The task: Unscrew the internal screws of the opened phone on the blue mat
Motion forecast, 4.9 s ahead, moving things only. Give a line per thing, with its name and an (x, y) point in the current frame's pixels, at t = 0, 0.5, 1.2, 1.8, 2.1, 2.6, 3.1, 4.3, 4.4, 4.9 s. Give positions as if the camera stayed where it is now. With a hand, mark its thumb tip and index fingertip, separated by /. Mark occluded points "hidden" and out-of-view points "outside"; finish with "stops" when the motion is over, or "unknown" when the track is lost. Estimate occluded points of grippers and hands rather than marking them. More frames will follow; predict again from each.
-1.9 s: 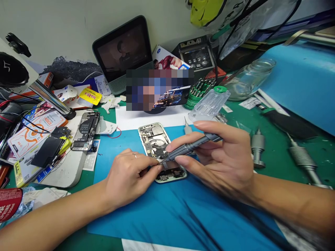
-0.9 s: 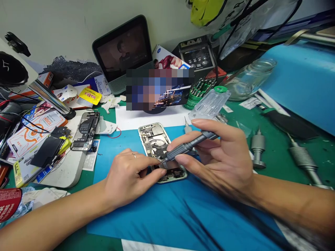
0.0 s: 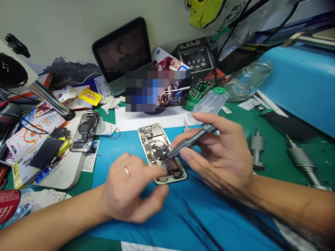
dark gray precision screwdriver: (189, 143) (175, 147) (167, 163) (162, 165) (159, 167) (158, 167) (157, 168) (154, 171) (153, 171) (152, 173)
left hand: (165, 183)/(166, 170) (196, 245)/(174, 185) outside/(164, 194) outside/(161, 197) outside/(160, 199) outside/(165, 196) outside/(163, 194) (200, 250)/(163, 199) stops
right hand: (181, 152)/(194, 116) (169, 154)/(185, 123) (162, 168)/(163, 150) (161, 167)/(158, 149) (162, 171)/(156, 154) (161, 172)/(155, 155) (161, 171)/(154, 155) (162, 177)/(150, 163) (162, 180)/(149, 164) (163, 181)/(150, 165)

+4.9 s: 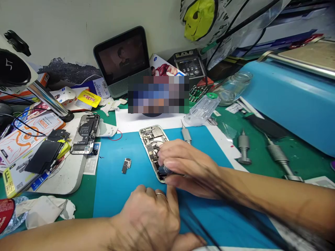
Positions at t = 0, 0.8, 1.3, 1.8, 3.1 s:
left hand: (207, 244)/(168, 199) (207, 244)/(167, 194) (206, 241)/(168, 196) (204, 236)/(169, 197) (200, 230)/(172, 194)
right hand: (173, 178)/(167, 162) (169, 172)/(157, 169) (172, 176)/(158, 168) (176, 175)/(170, 157) (173, 177)/(170, 167)

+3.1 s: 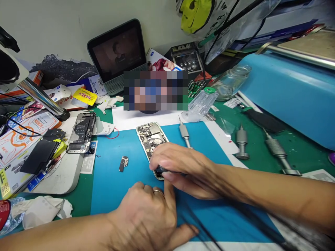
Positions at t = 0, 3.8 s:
dark gray precision screwdriver: (160, 169) (189, 145)
left hand: (196, 226)/(169, 192) outside
right hand: (169, 175)/(162, 165) (179, 143)/(167, 140)

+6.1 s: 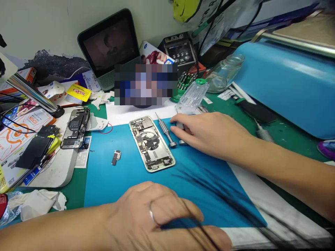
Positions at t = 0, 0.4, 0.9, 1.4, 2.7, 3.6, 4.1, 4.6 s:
silver precision screwdriver: (180, 128) (179, 130) (188, 158) (181, 153) (206, 144) (190, 148) (184, 139) (184, 139)
left hand: outside/(216, 244) (195, 250)/(198, 210) (188, 249)/(200, 219) (188, 248)/(203, 219) (158, 165)/(159, 154) (157, 163)/(160, 165) stops
right hand: (174, 128)/(175, 125) (178, 127)/(163, 126) (178, 159)/(168, 157) (175, 158)/(166, 157) (197, 156)/(178, 148) (185, 157)/(172, 150) (184, 146)/(192, 114) (183, 148)/(192, 117)

